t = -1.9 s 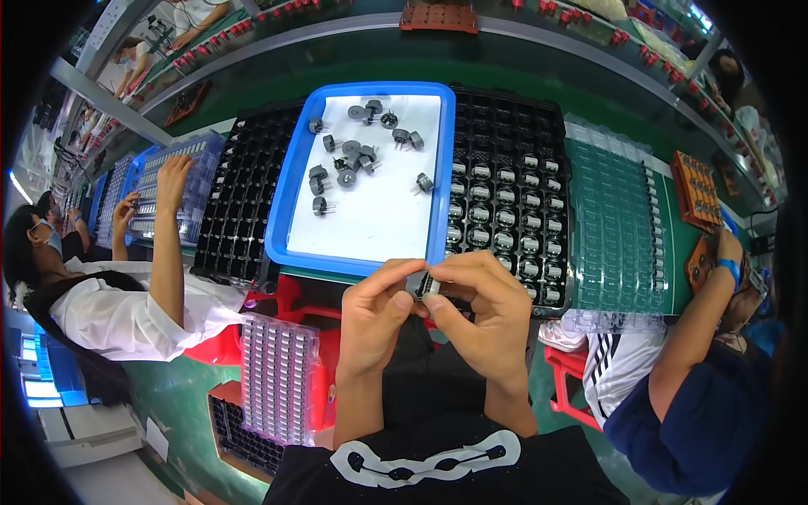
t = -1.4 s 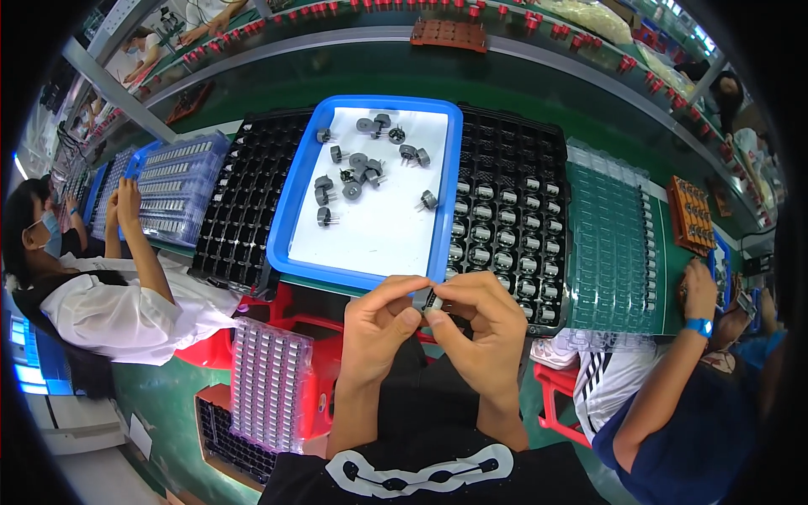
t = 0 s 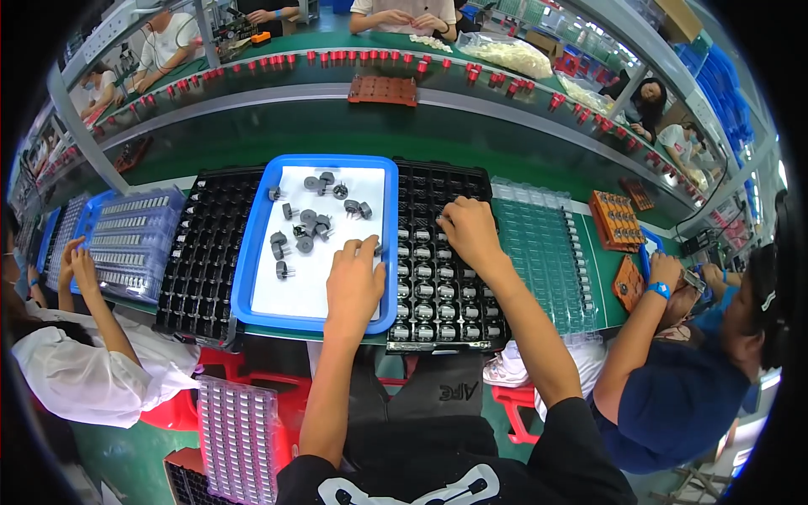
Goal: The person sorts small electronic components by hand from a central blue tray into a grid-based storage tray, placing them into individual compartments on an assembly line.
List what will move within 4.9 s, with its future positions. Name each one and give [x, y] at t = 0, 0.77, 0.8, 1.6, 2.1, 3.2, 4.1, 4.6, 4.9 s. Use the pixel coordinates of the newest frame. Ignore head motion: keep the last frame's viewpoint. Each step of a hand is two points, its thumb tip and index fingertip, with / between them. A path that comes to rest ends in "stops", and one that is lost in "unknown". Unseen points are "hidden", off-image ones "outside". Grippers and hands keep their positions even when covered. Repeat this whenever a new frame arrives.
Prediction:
round gray pinned housing: [377, 249] [363, 249] [367, 247] [359, 247] [359, 305] [398, 344] [402, 336] stops
small silver metal insert: hidden hidden hidden hidden [427, 320] [409, 345] [413, 335] [417, 336] [410, 339]
left hand: [379, 266]/[374, 240] [370, 255]/[361, 237] [372, 254]/[364, 236] [344, 249]/[357, 246] [333, 289]/[369, 288] [392, 316]/[409, 341] [397, 311]/[407, 340] [400, 312]/[414, 335] [397, 313]/[404, 339]
right hand: [443, 220]/[449, 218] [569, 300]/[572, 293] [583, 310]/[586, 304] [600, 302]/[606, 305] [435, 332]/[436, 309] [413, 360]/[414, 338] [408, 348]/[415, 333] stops

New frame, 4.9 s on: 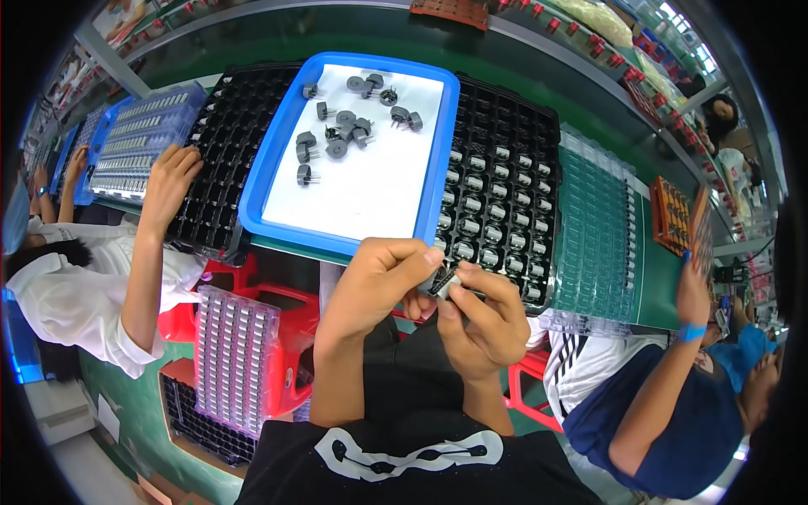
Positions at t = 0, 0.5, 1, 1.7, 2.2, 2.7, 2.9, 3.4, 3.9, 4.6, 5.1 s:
round gray pinned housing: [436, 280] [433, 272] [441, 270] [440, 271] [429, 265] [487, 138] [488, 139] [490, 142] stops
small silver metal insert: [446, 284] [468, 275] [449, 270] [446, 270] hidden hidden hidden hidden hidden hidden hidden
round gray pinned housing: [336, 148] [336, 148] [336, 148] [336, 148] [336, 148] [336, 148] [337, 148] [339, 148] [341, 148] [352, 177] [354, 192]
left hand: [436, 249]/[437, 282] [425, 237]/[439, 271] [435, 239]/[448, 270] [437, 242]/[447, 271] [421, 232]/[432, 245] [385, 203]/[415, 209] [338, 219]/[361, 212] [386, 146]/[377, 129] [342, 160]/[338, 137] [338, 170]/[346, 166] [333, 188]/[360, 178]
right hand: [443, 300]/[452, 285] [465, 293]/[476, 275] [448, 287]/[456, 267] [440, 288]/[449, 268] [437, 284]/[436, 257] [491, 142]/[496, 129] [468, 149]/[468, 140] [499, 147]/[500, 143] [577, 237]/[582, 221] [624, 289]/[631, 289] [638, 288]/[643, 280]

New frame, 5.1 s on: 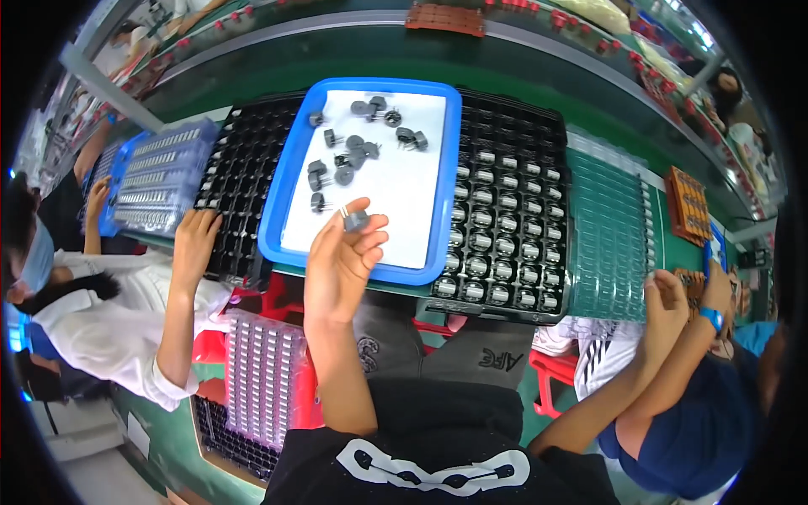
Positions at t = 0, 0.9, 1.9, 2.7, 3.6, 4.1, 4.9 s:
round gray pinned housing: [355, 221] [413, 331] [426, 336] [426, 322] [436, 284] [433, 289] [478, 164]
small silver metal insert: [651, 276] [435, 322] [438, 332] [437, 322] hidden hidden hidden
left hand: [335, 218]/[361, 205] [425, 360]/[410, 311] [442, 358]/[422, 319] [439, 334]/[425, 305] [438, 297]/[428, 260] [438, 306]/[425, 272] [396, 247]/[395, 235]
right hand: [650, 281]/[654, 273] [439, 341]/[442, 313] [440, 345]/[444, 320] [441, 331]/[444, 310] [452, 302]/[447, 277] [449, 299]/[446, 279] [490, 169]/[487, 159]

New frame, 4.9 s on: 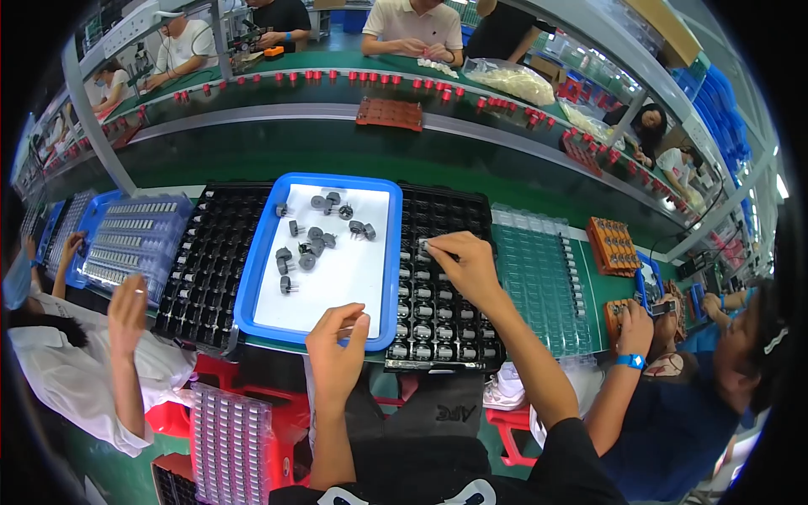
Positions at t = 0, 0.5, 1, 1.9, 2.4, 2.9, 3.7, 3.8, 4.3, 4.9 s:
round gray pinned housing: [425, 247] [410, 235] [406, 232] [416, 233] [427, 238] [413, 235] stops
round gray pinned housing: [356, 226] [356, 226] [356, 226] [356, 226] [356, 226] [356, 226] [356, 231] [356, 232] [356, 235] [337, 290]
left hand: [362, 318]/[360, 308] [381, 353]/[367, 339] [379, 347]/[366, 336] [441, 302]/[427, 272] [451, 304]/[436, 280] [440, 302]/[432, 275] [370, 242]/[374, 230] [371, 242]/[375, 237] [364, 240]/[360, 230] [352, 281]/[352, 275]
right hand: [435, 251]/[433, 243] [417, 237]/[414, 233] [411, 235]/[409, 229] [426, 230]/[424, 224] [436, 234]/[435, 230] [422, 234]/[420, 227] [415, 253]/[412, 244] [425, 263]/[421, 242] [552, 309]/[554, 301] [581, 306]/[588, 315]

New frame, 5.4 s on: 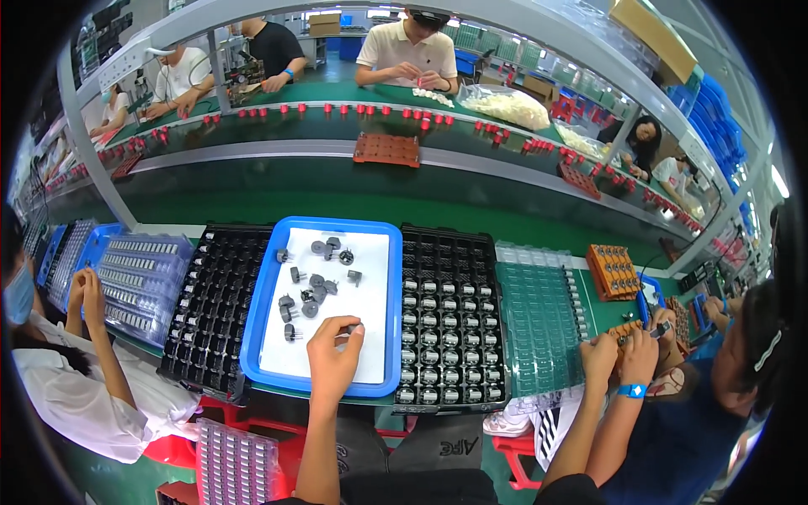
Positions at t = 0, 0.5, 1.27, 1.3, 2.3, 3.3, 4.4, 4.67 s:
round gray pinned housing: [345, 333] [341, 329] [371, 344] [375, 345] [387, 383] [387, 401] [387, 401] [378, 393]
small silver metal insert: hidden [563, 334] [443, 372] [441, 370] [415, 387] [395, 400] [391, 402] [383, 392]
left hand: [357, 329]/[356, 322] [355, 326]/[357, 318] [349, 336]/[372, 339] [355, 338]/[379, 342] [356, 356]/[394, 375] [373, 364]/[397, 392] [370, 366]/[395, 396] [359, 362]/[384, 385]
right hand: [587, 336]/[593, 342] [565, 340]/[569, 330] [446, 377]/[448, 363] [444, 377]/[447, 363] [421, 399]/[422, 380] [399, 412]/[395, 395] [396, 414]/[398, 398] [389, 407]/[388, 393]

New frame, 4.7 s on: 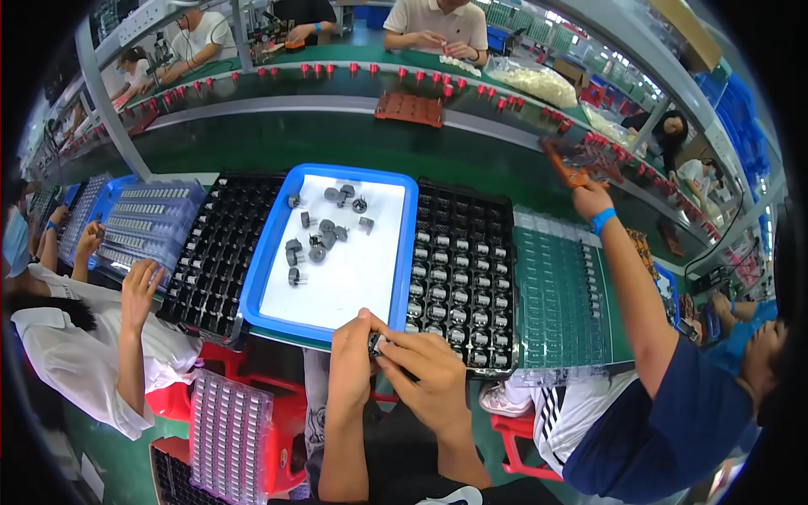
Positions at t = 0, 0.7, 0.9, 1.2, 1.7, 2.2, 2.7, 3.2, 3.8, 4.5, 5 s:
round gray pinned housing: [376, 343] [399, 355] [476, 281] [502, 234] stops
round gray pinned housing: [294, 275] [294, 275] [294, 275] [294, 275] [294, 275] hidden hidden hidden [333, 287] [333, 287] [356, 319]
left hand: [360, 309]/[384, 336] [381, 310]/[411, 323] [346, 298]/[372, 301] [328, 300]/[357, 303] [327, 302]/[348, 306] [308, 269]/[300, 258] [338, 268]/[331, 251] [314, 257]/[315, 252] [338, 281]/[341, 279] [325, 276]/[340, 275] [333, 313]/[356, 295]
right hand: [386, 360]/[387, 344] [413, 366]/[413, 353] [485, 292]/[486, 285] [508, 237]/[510, 233] [503, 242]/[503, 238] [538, 275]/[536, 259] [562, 360]/[561, 349] [563, 346]/[567, 337] [594, 313]/[599, 315] [605, 311]/[614, 311] [415, 348]/[416, 325]

